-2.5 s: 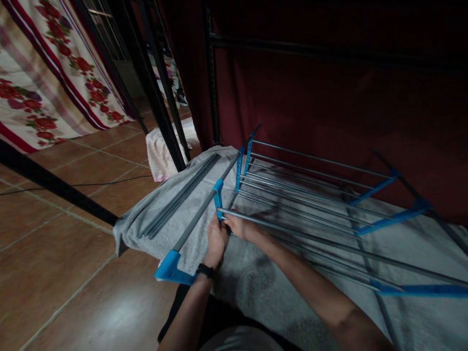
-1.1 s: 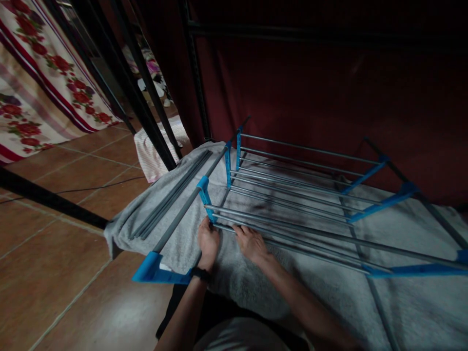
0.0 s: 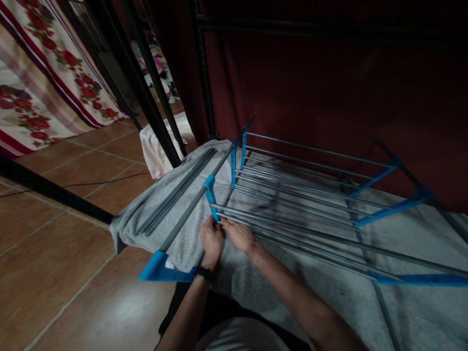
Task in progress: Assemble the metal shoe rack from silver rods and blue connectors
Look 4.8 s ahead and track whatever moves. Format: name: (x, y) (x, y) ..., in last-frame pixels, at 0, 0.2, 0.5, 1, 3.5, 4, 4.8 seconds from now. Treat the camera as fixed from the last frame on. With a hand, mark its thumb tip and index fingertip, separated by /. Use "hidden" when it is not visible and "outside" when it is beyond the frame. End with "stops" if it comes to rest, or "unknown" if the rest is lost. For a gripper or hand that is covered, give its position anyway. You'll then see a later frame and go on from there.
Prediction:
silver metal rod: (292, 249) (292, 248) (293, 249) (294, 249) (284, 237) (298, 248) (298, 248)
silver metal rod: (322, 237) (322, 237) (322, 237) (322, 237) (322, 237) (328, 232) (342, 226)
right hand: (224, 229)/(218, 218) (224, 228)/(217, 219) (225, 226)/(218, 219) (224, 227)/(219, 222) (272, 233)/(269, 228) (274, 228)/(270, 224) (284, 210)/(276, 206)

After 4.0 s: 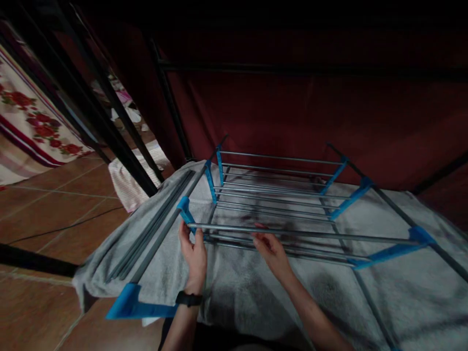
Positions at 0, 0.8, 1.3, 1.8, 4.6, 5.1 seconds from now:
shoe rack frame with blue connectors: (272, 210) (274, 206) (274, 207) (273, 207) (262, 205) (271, 210)
silver metal rod: (292, 233) (293, 226) (291, 227) (290, 228) hidden (279, 243)
left hand: (198, 229)/(185, 220) (190, 215)/(189, 210) stops
right hand: (256, 239)/(252, 236) (258, 220)/(252, 218) (258, 222)/(253, 219) (259, 221)/(254, 219) (379, 259)/(377, 257) (380, 270)/(380, 269)

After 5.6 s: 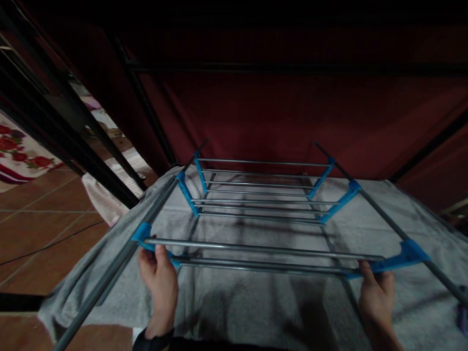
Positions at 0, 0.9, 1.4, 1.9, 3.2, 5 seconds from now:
shoe rack frame with blue connectors: (260, 212) hidden hidden (251, 209) (262, 209) (262, 200)
silver metal rod: (263, 250) (253, 264) (250, 269) stops
right hand: (362, 261)/(366, 265) (346, 287)/(344, 288) (289, 202)/(282, 203) (275, 186)/(273, 187) (347, 180)/(338, 173) (344, 183)/(340, 185)

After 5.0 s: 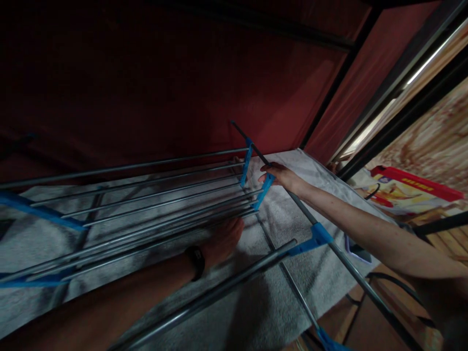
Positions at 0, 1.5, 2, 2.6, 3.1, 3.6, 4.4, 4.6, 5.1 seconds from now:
shoe rack frame with blue connectors: (165, 229) (174, 231) (176, 231) (177, 227) (165, 236) (159, 234) (161, 234) (160, 234) (157, 236)
silver metal rod: hidden (180, 240) (203, 245) (171, 255) (119, 257) (149, 231) (131, 212) (130, 214) (124, 208)
right hand: (264, 169)/(262, 171) (266, 171)/(263, 171) (266, 171)/(263, 171) (267, 166)/(262, 171) (265, 159)/(259, 169) stops

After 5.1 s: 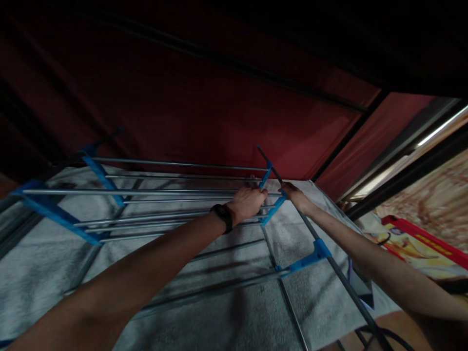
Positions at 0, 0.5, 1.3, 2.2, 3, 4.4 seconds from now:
shoe rack frame with blue connectors: (186, 222) (193, 222) (188, 226) (192, 226) (192, 230) (195, 231)
silver metal rod: (172, 193) (185, 195) (196, 198) (204, 198) (208, 199) (211, 199)
left hand: (260, 199)/(264, 199) (247, 197)/(254, 193) (65, 194)/(63, 195) (70, 197)/(63, 198) (73, 200)/(63, 198) (63, 203)/(46, 203)
right hand: (282, 184)/(278, 185) (276, 200)/(263, 199) (276, 201)/(266, 200) (280, 202)/(269, 200) (288, 192)/(282, 192) (284, 199)/(286, 197)

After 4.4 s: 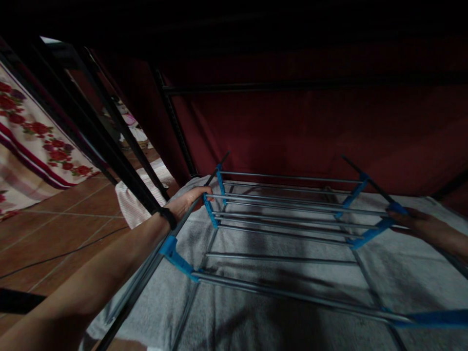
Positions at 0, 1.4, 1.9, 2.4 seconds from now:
left hand: (214, 196)/(209, 195) (212, 176)/(212, 191) (212, 177)/(214, 189) (202, 179)/(211, 189)

